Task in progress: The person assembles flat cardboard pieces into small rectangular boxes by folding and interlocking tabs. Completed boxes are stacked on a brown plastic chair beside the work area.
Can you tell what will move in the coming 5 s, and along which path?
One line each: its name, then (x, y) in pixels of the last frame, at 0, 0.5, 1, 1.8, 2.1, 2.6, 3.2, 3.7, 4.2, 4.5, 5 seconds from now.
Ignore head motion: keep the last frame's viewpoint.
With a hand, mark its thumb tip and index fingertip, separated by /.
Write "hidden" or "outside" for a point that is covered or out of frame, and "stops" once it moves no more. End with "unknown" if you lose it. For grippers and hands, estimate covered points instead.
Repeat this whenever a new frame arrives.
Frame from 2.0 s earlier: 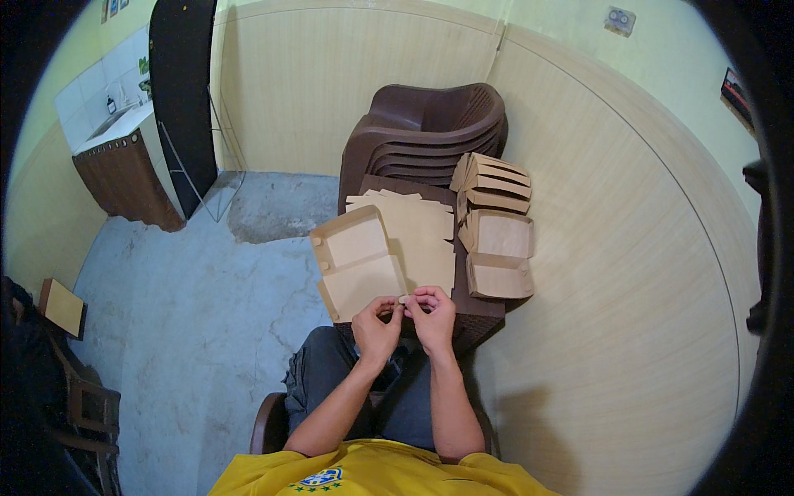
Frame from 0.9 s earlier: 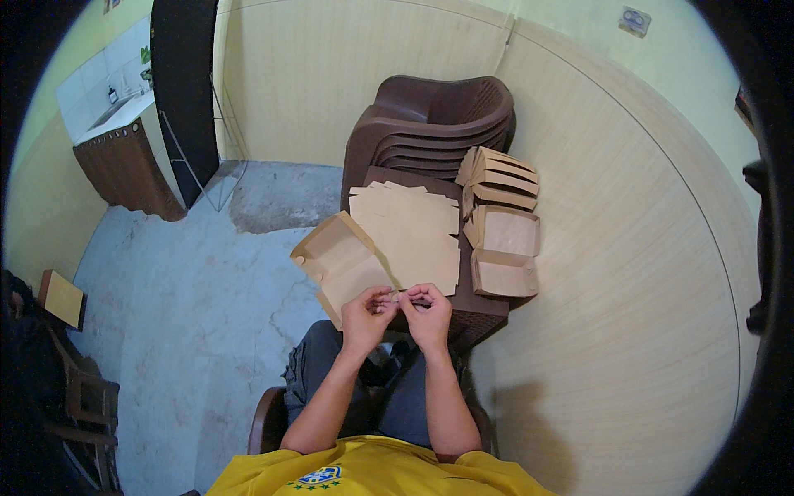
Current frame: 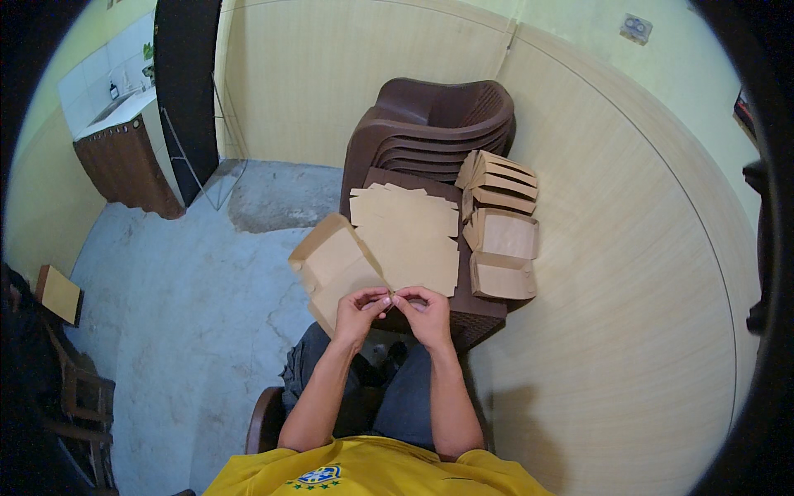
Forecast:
kraft cardboard clamshell box: (340, 273) (337, 278) (338, 260) (448, 275) (510, 257) (509, 252) (507, 251) (512, 252) (500, 254) (494, 256) (489, 261)
left hand: (388, 298)/(386, 291) (389, 292)/(388, 287) (388, 291)/(384, 290) (384, 292)/(399, 292) (451, 230)/(465, 228) (483, 260)/(479, 233) (471, 259)/(478, 231) (469, 262)/(470, 241) (463, 265)/(465, 237) (460, 260)/(468, 231) (455, 268)/(466, 236)
right hand: (395, 298)/(398, 295) (395, 296)/(395, 292) (405, 300)/(402, 286) (489, 309)/(519, 260) (526, 304)/(553, 279) (501, 289)/(507, 299) (484, 289)/(488, 285) (486, 296)/(485, 289) (472, 293)/(474, 287) (486, 288)/(485, 275) (521, 259)/(524, 250)

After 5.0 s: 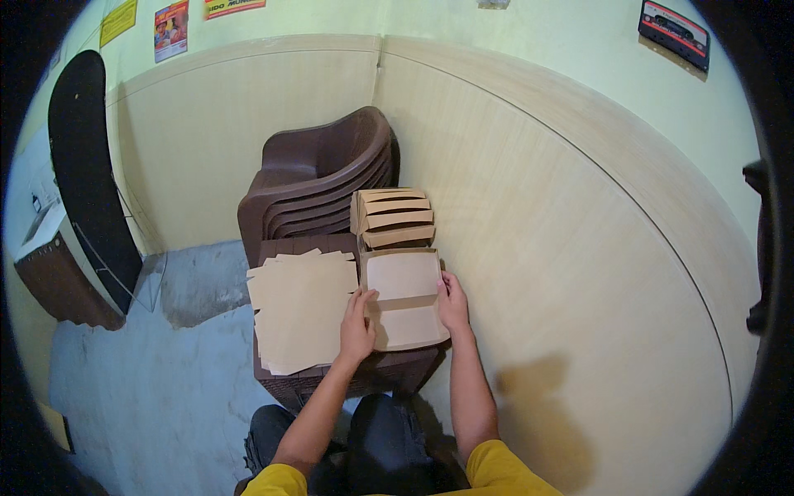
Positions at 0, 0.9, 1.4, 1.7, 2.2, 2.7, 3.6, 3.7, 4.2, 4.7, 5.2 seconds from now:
kraft cardboard clamshell box: (404, 300) (418, 295) (424, 289) (421, 291) stops
flat die-cut cardboard box blank: (304, 311) (304, 311) (304, 311) (304, 311) (296, 316) (298, 316) (297, 309) (289, 310) (267, 321) stops
left hand: (369, 321)/(367, 286) (390, 297)/(364, 285) (366, 330)/(352, 309) (334, 363)/(320, 335) (335, 352)/(324, 351) (285, 364)/(291, 350) (299, 350)/(299, 339) (301, 351)/(301, 343) (315, 338)/(315, 316) stops
right hand: (439, 285)/(440, 275) (406, 328)/(414, 282) (416, 306)/(423, 281) (398, 322)/(404, 316) (344, 360)/(337, 336) (343, 353)/(345, 342) (343, 316)/(348, 304) (344, 313)/(349, 304) (324, 339)/(334, 329) (333, 298)/(344, 301) (322, 357)/(331, 351)

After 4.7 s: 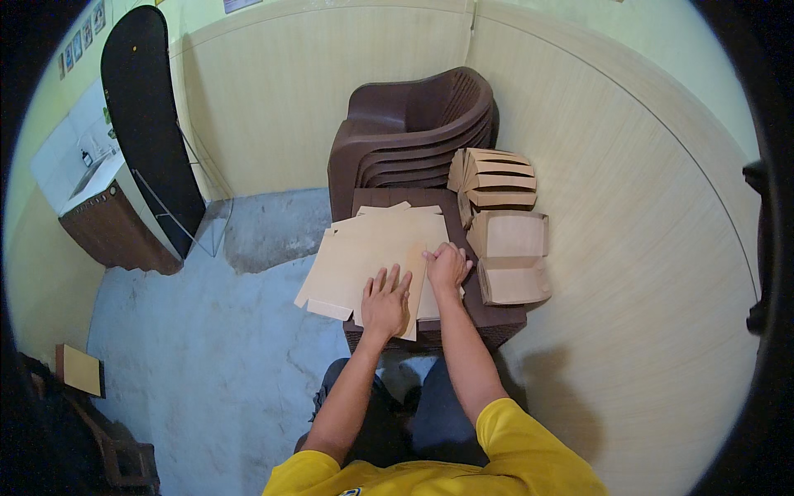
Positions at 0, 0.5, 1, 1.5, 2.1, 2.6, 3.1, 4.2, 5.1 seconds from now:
flat die-cut cardboard box blank: (362, 273) (362, 272) (362, 270) (359, 267) (384, 275) (373, 269) (367, 278) (369, 283) (369, 271)
left hand: (405, 294)/(409, 272) (404, 290)/(409, 272) (405, 289)/(409, 273) (394, 274)/(387, 253) (384, 280)/(386, 268) (384, 269)/(385, 262) (383, 262)/(382, 246) (389, 274)/(388, 255) (343, 272)/(333, 261)
right hand: (426, 254)/(437, 258) (411, 313)/(422, 308) (387, 309)/(425, 281) (395, 291)/(422, 266) (441, 267)/(432, 270) (410, 263)/(395, 262) (380, 305)/(385, 288) (376, 280)/(410, 255) (378, 298)/(403, 251)

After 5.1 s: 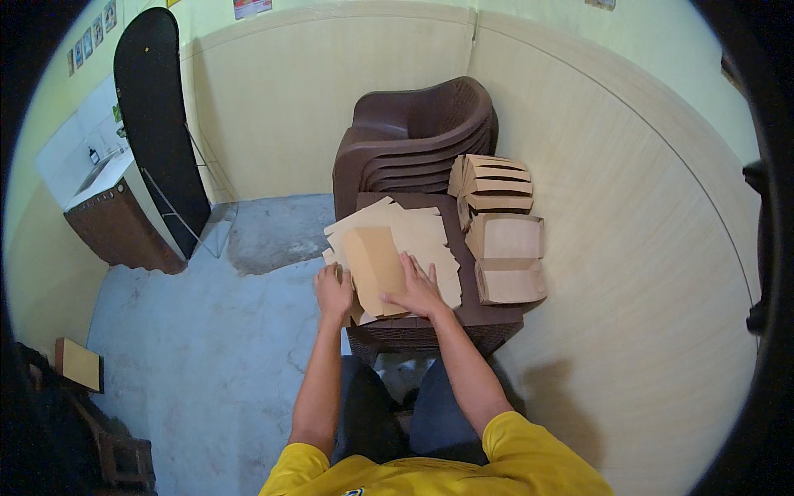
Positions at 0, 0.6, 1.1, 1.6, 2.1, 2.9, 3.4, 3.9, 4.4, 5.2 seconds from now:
flat die-cut cardboard box blank: (371, 272) (383, 270) (379, 283) (382, 264) (384, 283) (392, 268) (381, 269) (372, 289) (373, 290) (382, 281)
left hand: (345, 272)/(336, 261) (322, 295)/(314, 267) (334, 316)/(345, 305) (347, 268)/(323, 239) (343, 313)/(344, 294) (364, 303)/(351, 285) (373, 293)/(371, 278) (396, 290)/(391, 266) (396, 290)/(392, 267) (364, 258)/(363, 253)
right hand: (379, 296)/(404, 252) (421, 271)/(430, 256) (431, 256)/(452, 232) (415, 299)/(392, 288) (420, 306)/(408, 294) (424, 294)/(423, 280) (421, 277)/(447, 260) (409, 292)/(420, 294) (411, 262)/(420, 265) (397, 297)/(410, 270)

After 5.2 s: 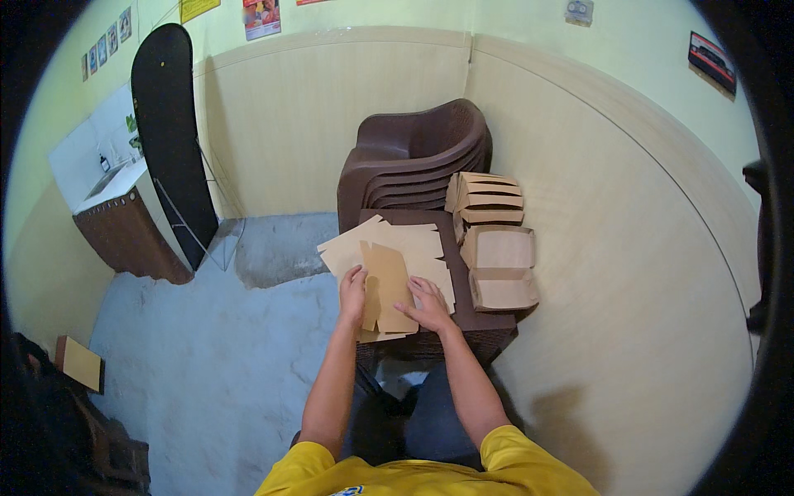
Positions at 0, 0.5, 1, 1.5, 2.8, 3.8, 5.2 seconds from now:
flat die-cut cardboard box blank: (382, 290) (397, 290) (384, 296) (386, 276) (380, 264) stops
left hand: (365, 268)/(365, 264) (425, 313)/(422, 292) (331, 319)/(338, 302) (385, 324)/(382, 317) (410, 295)/(413, 292) (413, 302)/(410, 295) (415, 303)/(406, 274)
right hand: (395, 304)/(409, 281) (448, 281)/(436, 275) (440, 290)/(434, 279) (444, 239)/(448, 228) (425, 299)/(435, 278) (421, 294)/(431, 292) (418, 275)/(428, 274)

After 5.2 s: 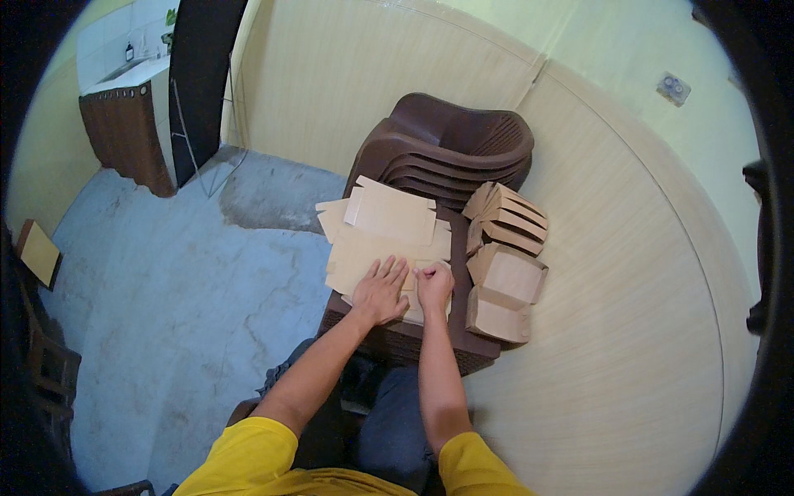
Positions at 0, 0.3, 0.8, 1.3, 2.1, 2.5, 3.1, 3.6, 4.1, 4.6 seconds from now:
left hand: (405, 299)/(404, 266) (405, 299)/(405, 264) (359, 278)/(356, 251) (340, 280)/(326, 263) (360, 294)/(355, 284) (380, 311)/(363, 289) (373, 320)/(355, 288) (352, 276)/(319, 252) (356, 274)/(334, 251) (365, 266)/(337, 235)
right hand: (415, 270)/(426, 273) (415, 256)/(425, 259) (406, 282)/(419, 266) (414, 279)/(421, 267) (414, 277)/(422, 266) (396, 278)/(407, 273) (361, 284)/(374, 278) (363, 283)/(372, 269) stops

